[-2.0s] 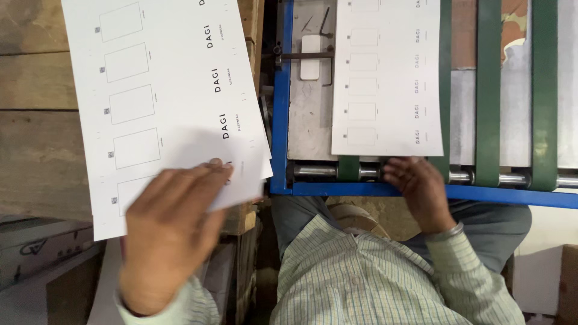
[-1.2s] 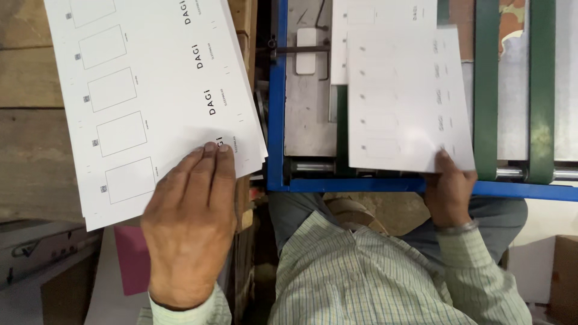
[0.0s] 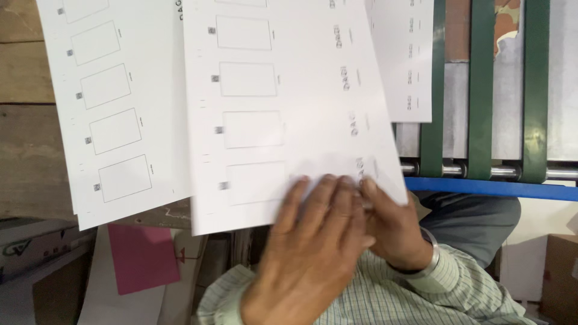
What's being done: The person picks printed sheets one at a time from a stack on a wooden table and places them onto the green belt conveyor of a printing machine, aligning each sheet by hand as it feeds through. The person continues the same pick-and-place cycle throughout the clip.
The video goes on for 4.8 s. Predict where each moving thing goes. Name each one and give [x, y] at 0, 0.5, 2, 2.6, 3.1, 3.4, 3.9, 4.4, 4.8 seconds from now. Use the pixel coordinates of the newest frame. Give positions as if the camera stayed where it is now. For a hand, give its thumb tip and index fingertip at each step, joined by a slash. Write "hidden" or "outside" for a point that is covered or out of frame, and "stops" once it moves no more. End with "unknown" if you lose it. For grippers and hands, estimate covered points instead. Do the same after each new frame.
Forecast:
white printed DAGI sheet: [287, 90] [407, 117] [373, 14] hidden hidden hidden hidden hidden hidden
white printed DAGI sheet: [126, 86] [148, 93] [399, 94] [382, 113] [377, 74] [377, 74] [377, 74] hidden hidden
white printed DAGI sheet: hidden hidden [150, 84] [153, 98] [225, 111] [287, 85] [399, 129] [383, 102] [400, 72]
white printed DAGI sheet: hidden hidden hidden hidden [92, 109] [92, 109] [152, 103] [151, 90] [270, 130]
left hand: [364, 244]/[346, 200] [227, 176]/[226, 168] [235, 177]/[224, 150] [235, 189]/[232, 181] [312, 221]/[307, 190] [341, 231]/[321, 201] [229, 181]/[230, 176] [201, 192]/[201, 170] [358, 224]/[355, 191]
right hand: [372, 182]/[353, 158] [432, 176]/[432, 166] [435, 153]/[434, 140] [417, 167]/[413, 159] [385, 204]/[356, 179] [390, 161]/[380, 142] [436, 184]/[432, 176] [421, 153]/[411, 152] [406, 212]/[375, 180]

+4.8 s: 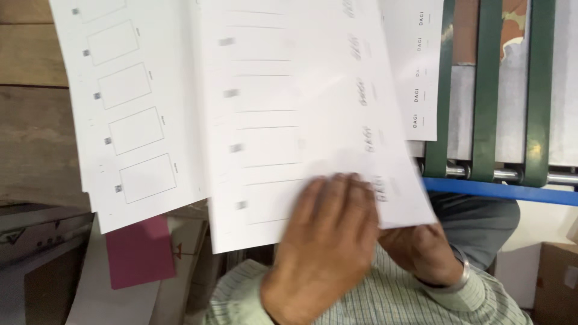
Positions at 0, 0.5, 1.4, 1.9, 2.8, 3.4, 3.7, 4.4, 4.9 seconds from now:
white printed DAGI sheet: [303, 104] [408, 112] [392, 64] [392, 64] [392, 64] hidden hidden hidden hidden
white printed DAGI sheet: [135, 90] [135, 90] [169, 89] [283, 105] [388, 112] [406, 76] stops
white printed DAGI sheet: hidden hidden hidden [138, 102] [169, 94] [166, 96] [163, 97] [316, 128] [406, 73]
white printed DAGI sheet: hidden hidden hidden hidden hidden hidden hidden [143, 84] [169, 86]
left hand: [364, 219]/[362, 186] outside/[419, 281] [236, 190]/[235, 166] [369, 226]/[351, 183] [238, 163]/[232, 141] [230, 149]/[216, 127] [230, 138]/[214, 115] [335, 183]/[336, 153] [222, 158]/[221, 140]
right hand: [411, 210]/[380, 177] [444, 163]/[447, 148] [414, 163]/[400, 159] [394, 162]/[380, 137] [414, 148]/[411, 140] [405, 142]/[399, 132] [402, 138]/[395, 127] [347, 150]/[332, 134] [415, 104]/[418, 96]

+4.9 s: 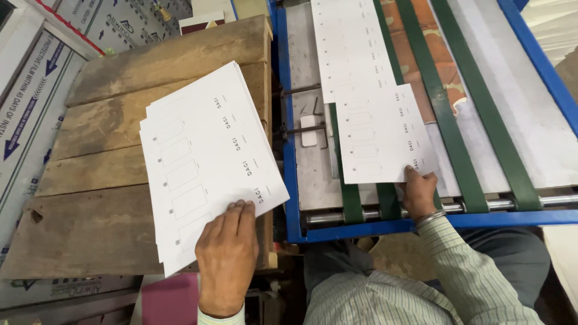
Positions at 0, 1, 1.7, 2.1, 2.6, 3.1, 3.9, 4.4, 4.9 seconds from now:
white printed DAGI sheet: [381, 134] [364, 59] [364, 59] hidden hidden hidden hidden hidden hidden
white printed DAGI sheet: [210, 167] [337, 137] [372, 141] [367, 117] [367, 117] hidden hidden hidden hidden
white printed DAGI sheet: hidden [204, 158] [200, 163] [209, 158] [390, 144] [376, 152] [353, 107] [353, 107] hidden
white printed DAGI sheet: hidden hidden hidden hidden [205, 144] [211, 155] [346, 135] [386, 171] [375, 147]
white printed DAGI sheet: hidden hidden hidden hidden hidden hidden [212, 145] [209, 157] [209, 157]
left hand: [248, 220]/[247, 205] [285, 230]/[262, 204] [254, 212]/[246, 198] [252, 214]/[255, 190] [259, 202]/[243, 179] [248, 213]/[252, 201] [318, 219]/[296, 188] [249, 207]/[250, 201] [251, 222]/[250, 204]
right hand: [406, 158]/[407, 152] [385, 174]/[383, 180] [406, 169]/[397, 176] [370, 215]/[350, 206] [425, 178]/[428, 173] [409, 180]/[410, 177] [395, 176]/[390, 162] [416, 206]/[416, 201] [403, 197]/[393, 199]

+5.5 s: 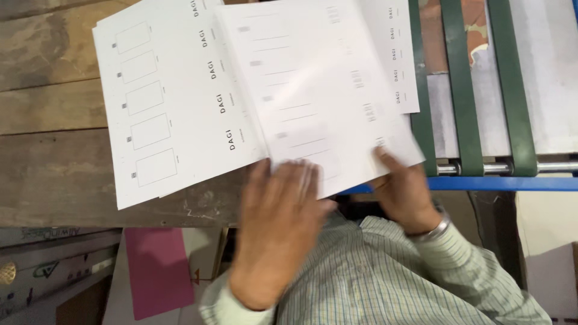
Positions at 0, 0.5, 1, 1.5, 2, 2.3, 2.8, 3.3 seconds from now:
white printed DAGI sheet: [316, 95] [387, 129] [373, 101] [364, 26] [364, 26] [364, 26] hidden hidden
white printed DAGI sheet: [172, 95] [177, 104] [178, 106] [249, 111] [400, 105] [379, 127] [371, 94] hidden
white printed DAGI sheet: hidden hidden hidden [135, 108] [181, 93] [178, 104] [170, 98] [372, 80]
left hand: [330, 207]/[309, 174] [230, 170]/[230, 163] [233, 169]/[233, 162] [321, 188]/[321, 170] [239, 162]/[237, 140] [236, 173]/[236, 161] [193, 171]/[192, 150] [276, 187]/[250, 154]
right hand: [382, 150]/[374, 138] [416, 172]/[417, 163] [403, 148]/[391, 149] [364, 180]/[334, 168] [431, 146]/[429, 137] [413, 168]/[412, 160] [398, 165]/[385, 163] [400, 143]/[396, 131]

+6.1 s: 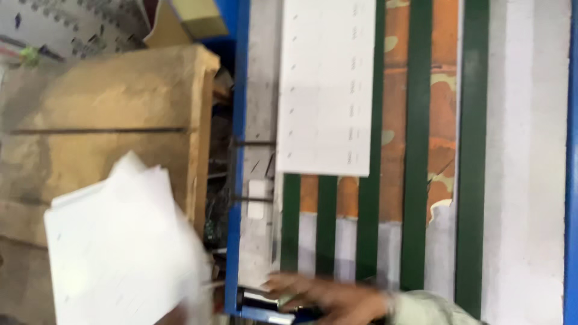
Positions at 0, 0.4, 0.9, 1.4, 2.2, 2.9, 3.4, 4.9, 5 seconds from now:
white printed DAGI sheet: [131, 253] [329, 174] [312, 185] [189, 315] [189, 315] hidden hidden hidden hidden
white printed DAGI sheet: hidden [129, 259] [143, 255] [195, 258] [335, 180] [254, 227] [254, 227] hidden hidden
white printed DAGI sheet: hidden hidden hidden [92, 282] [128, 268] [333, 201] [333, 211] hidden hidden
white printed DAGI sheet: hidden hidden hidden hidden hidden [119, 267] [117, 281] [332, 222] [330, 219]
left hand: [275, 304]/[245, 280] outside/[179, 306] outside/[186, 312] outside/[247, 310] [187, 324]/[184, 310] [194, 321]/[183, 301] [192, 324]/[187, 311] [187, 321]/[184, 311] [183, 324]/[180, 312]
right hand: [323, 293]/[293, 269] [372, 207]/[381, 199] [361, 185]/[366, 169] [285, 300]/[277, 275] [368, 217]/[361, 214] [377, 242]/[381, 231] [374, 244]/[367, 237] [369, 254]/[367, 245] [368, 259]/[362, 250]

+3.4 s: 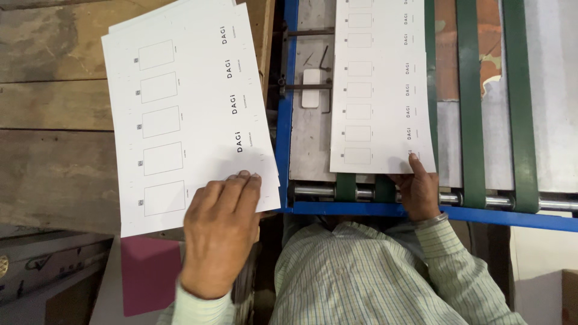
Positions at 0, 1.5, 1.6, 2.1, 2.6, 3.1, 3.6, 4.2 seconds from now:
white printed DAGI sheet: [188, 117] [381, 121] [382, 114] [376, 48] [376, 48] [376, 48] hidden hidden
white printed DAGI sheet: hidden [186, 117] [186, 116] [257, 139] [398, 136] [383, 122] [380, 86] [380, 86]
white printed DAGI sheet: hidden hidden hidden [146, 132] [188, 117] [189, 120] [189, 126] [338, 94]
left hand: [252, 204]/[252, 180] [246, 200]/[248, 179] [243, 201]/[245, 179] [348, 229]/[340, 199] [244, 188]/[247, 172] [258, 208]/[249, 180] [246, 216]/[243, 189] [296, 214]/[270, 178]
right hand: [413, 154]/[401, 155] [406, 168]/[399, 165] [406, 172]/[395, 171] [362, 188]/[342, 184] [436, 182]/[434, 173] [421, 171]/[415, 164] [418, 188]/[409, 178] [394, 156]/[385, 154]

